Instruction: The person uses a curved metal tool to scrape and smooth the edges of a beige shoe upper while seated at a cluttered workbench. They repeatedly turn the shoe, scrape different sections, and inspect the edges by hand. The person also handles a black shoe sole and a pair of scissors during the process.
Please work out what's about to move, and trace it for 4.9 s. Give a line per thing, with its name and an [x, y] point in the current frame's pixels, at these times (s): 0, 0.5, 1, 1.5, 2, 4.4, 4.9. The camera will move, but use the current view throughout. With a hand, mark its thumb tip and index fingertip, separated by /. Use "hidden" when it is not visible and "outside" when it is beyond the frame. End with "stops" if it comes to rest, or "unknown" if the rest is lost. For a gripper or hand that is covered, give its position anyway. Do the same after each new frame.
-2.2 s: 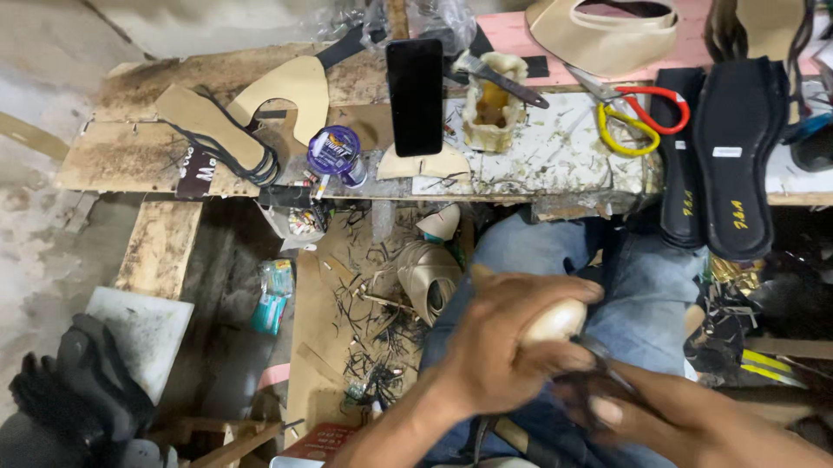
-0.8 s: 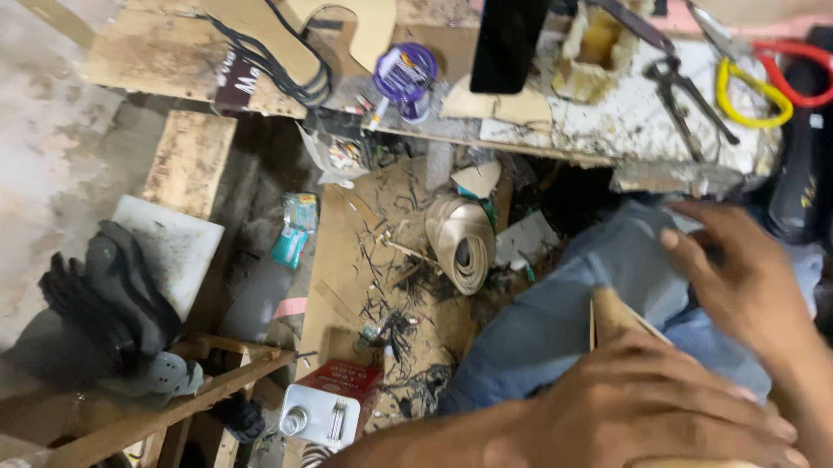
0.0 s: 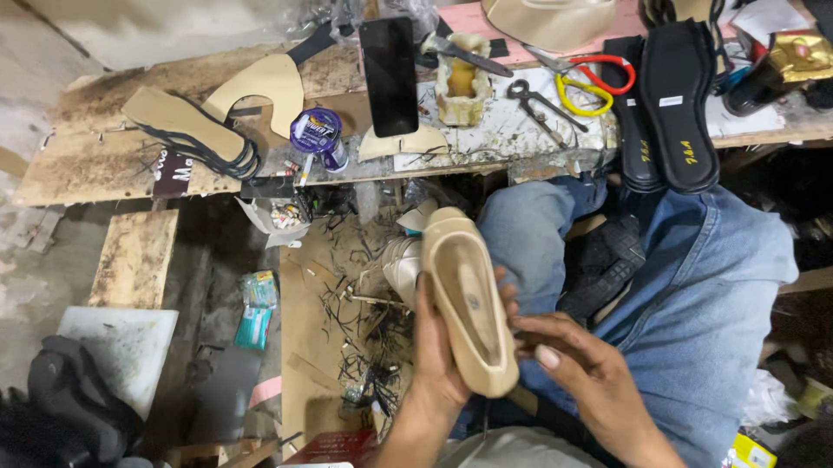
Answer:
beige shoe on a last: [469, 302] [433, 289] [459, 309] [609, 396] [618, 343] hidden hidden
left hand: [419, 273]/[487, 259] [389, 273]/[432, 251] [405, 282]/[483, 275] [559, 333]/[615, 353] [554, 405]/[550, 350] outside outside
right hand: [543, 354]/[519, 328] [514, 372]/[500, 359] [527, 354]/[505, 346] [745, 313]/[656, 286] [785, 289]/[696, 263] unknown

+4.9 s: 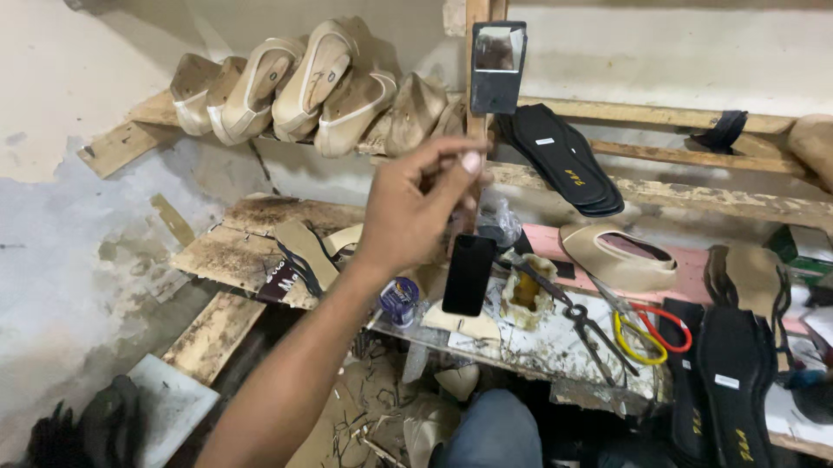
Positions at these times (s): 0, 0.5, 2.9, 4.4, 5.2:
left hand: [460, 184]/[473, 169] [432, 449]/[438, 442] [468, 443]/[474, 434] [457, 445]/[463, 440] [453, 442]/[458, 437]

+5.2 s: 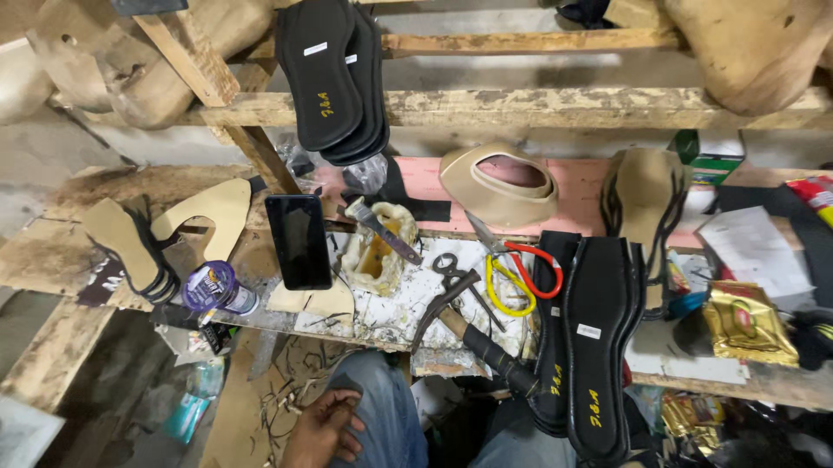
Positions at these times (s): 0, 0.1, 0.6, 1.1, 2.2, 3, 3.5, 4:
stack of black insoles: [599, 341] [599, 341] [599, 341] [599, 341] [597, 346] [576, 311] [527, 303] [447, 395]
stack of tan insoles with black edges: [644, 208] [644, 208] [644, 208] [644, 208] [644, 208] [644, 208] [638, 185] [635, 208]
left hand: [349, 407]/[357, 399] [355, 401]/[362, 396] outside [300, 448]/[324, 418] outside/[355, 447] [575, 336]/[582, 333] [502, 353]/[519, 335] [417, 419]/[459, 404]
right hand: [512, 393]/[522, 378] [512, 405]/[521, 388] outside/[457, 427] [506, 444]/[533, 393] [572, 429]/[635, 374] [655, 332]/[654, 309] [604, 239]/[600, 219] [634, 215]/[663, 207]

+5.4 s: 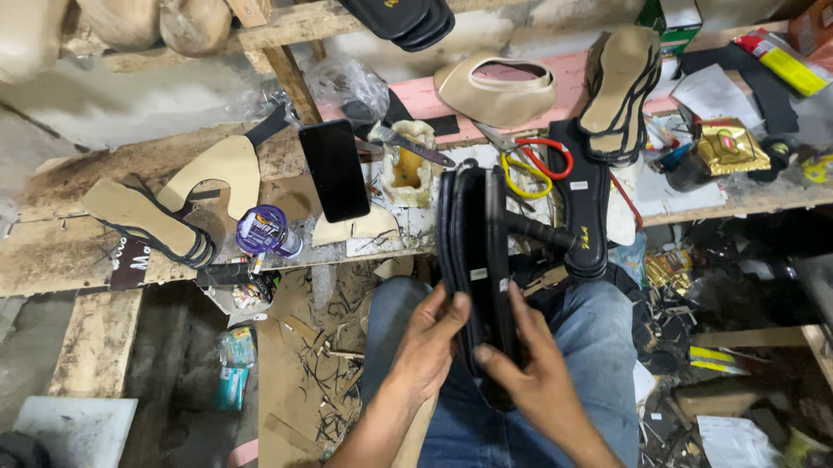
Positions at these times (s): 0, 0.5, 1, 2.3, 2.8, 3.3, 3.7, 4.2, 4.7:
stack of black insoles: [476, 279] [452, 278] [456, 302] [448, 256] [457, 266] [478, 267] [496, 277] [659, 239] [569, 257]
black insole with tan underside: hidden hidden hidden hidden hidden hidden [446, 280] [399, 258] [422, 278]
stack of black insoles: [582, 198] [582, 198] [598, 192] [597, 200] stops
left hand: [465, 296]/[475, 276] [467, 304]/[474, 291] [420, 287]/[475, 296] [455, 308]/[479, 301] [451, 306]/[475, 292] [469, 316]/[477, 310] [440, 304]/[463, 302] [397, 288]/[412, 282] [409, 306]/[437, 294]
right hand: [489, 351]/[520, 291] [501, 330]/[515, 281] [628, 235]/[641, 212] [499, 353]/[532, 280] [480, 361]/[522, 295] [479, 352]/[517, 285] [500, 349]/[528, 289] [576, 354]/[587, 294] [525, 337]/[560, 282]

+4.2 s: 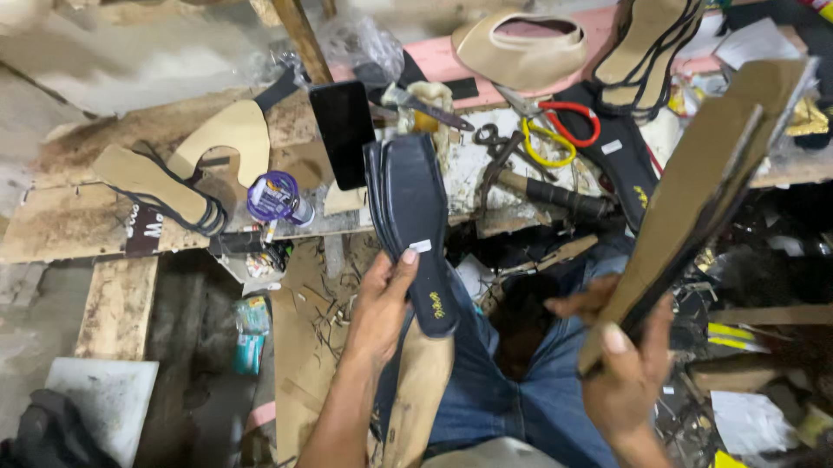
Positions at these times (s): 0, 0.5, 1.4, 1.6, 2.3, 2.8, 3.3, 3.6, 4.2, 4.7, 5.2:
wooden shoe last: [419, 390] [419, 390] [419, 390] [419, 390] [419, 390] [427, 392] [524, 350] [589, 357] [741, 451] outside [752, 442]
stack of black insoles: [696, 208] [594, 228] [559, 217] [493, 262] [553, 158] stops
black insole with tan underside: [414, 227] [438, 247] [452, 260] [456, 182] [444, 261] [395, 310] [473, 284] [507, 282] [458, 317] [494, 306] [513, 315]
left hand: [412, 258]/[427, 252] [424, 276]/[453, 265] [426, 268]/[467, 259] [463, 282]/[485, 266] [471, 293]/[481, 267] [411, 325]/[392, 319] [496, 326]/[481, 294] [536, 328]/[504, 281] [437, 309]/[484, 324] [489, 297]/[507, 305] [508, 311]/[522, 314]
right hand: [601, 327]/[615, 266] [546, 309]/[584, 254] [533, 305]/[576, 250] [474, 360]/[493, 294] [502, 312]/[499, 277] [426, 362]/[440, 323] [525, 290]/[516, 271] [540, 368]/[557, 316] [712, 435]/[710, 431] [669, 464]/[716, 454] [698, 452]/[726, 445]

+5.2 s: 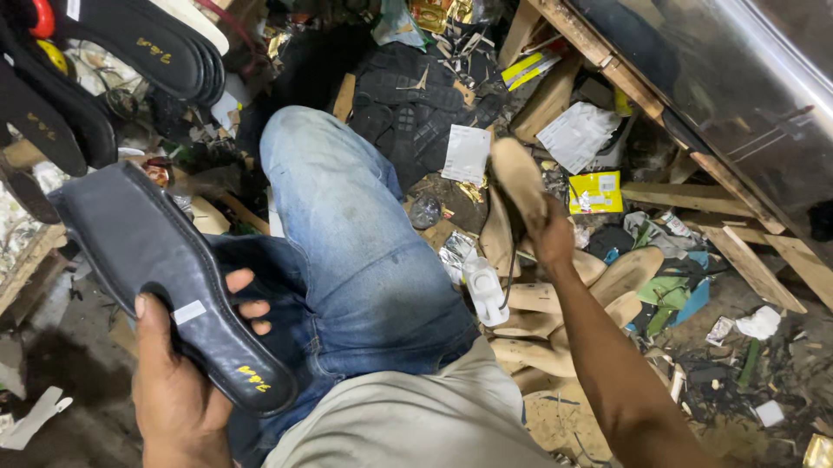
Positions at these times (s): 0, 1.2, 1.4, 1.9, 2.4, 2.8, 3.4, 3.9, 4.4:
wooden shoe last: [521, 182] [476, 186] [476, 186] [476, 186] [476, 186] [476, 186] hidden hidden hidden
wooden shoe last: [609, 316] [609, 316] [609, 316] [601, 323] [597, 303] [388, 224] [69, 343] [92, 298] [179, 289]
black insole with tan underside: [176, 286] [198, 249] [226, 249] [226, 263] [228, 265] [249, 238] outside [122, 231] [210, 254]
left hand: [138, 299]/[208, 265] [195, 269]/[227, 215] [227, 267]/[242, 207] [218, 270]/[229, 221] [182, 268]/[263, 245] [199, 248]/[288, 217] [63, 346]/[119, 259] [170, 288]/[109, 235] [208, 313]/[141, 266]
right hand: [525, 205]/[542, 181] [601, 371]/[595, 361] [579, 379]/[575, 368] [615, 321]/[616, 313] [601, 275]/[601, 262] [451, 275]/[436, 235] [198, 374]/[142, 304] [220, 281]/[169, 239] [229, 295]/[168, 235]

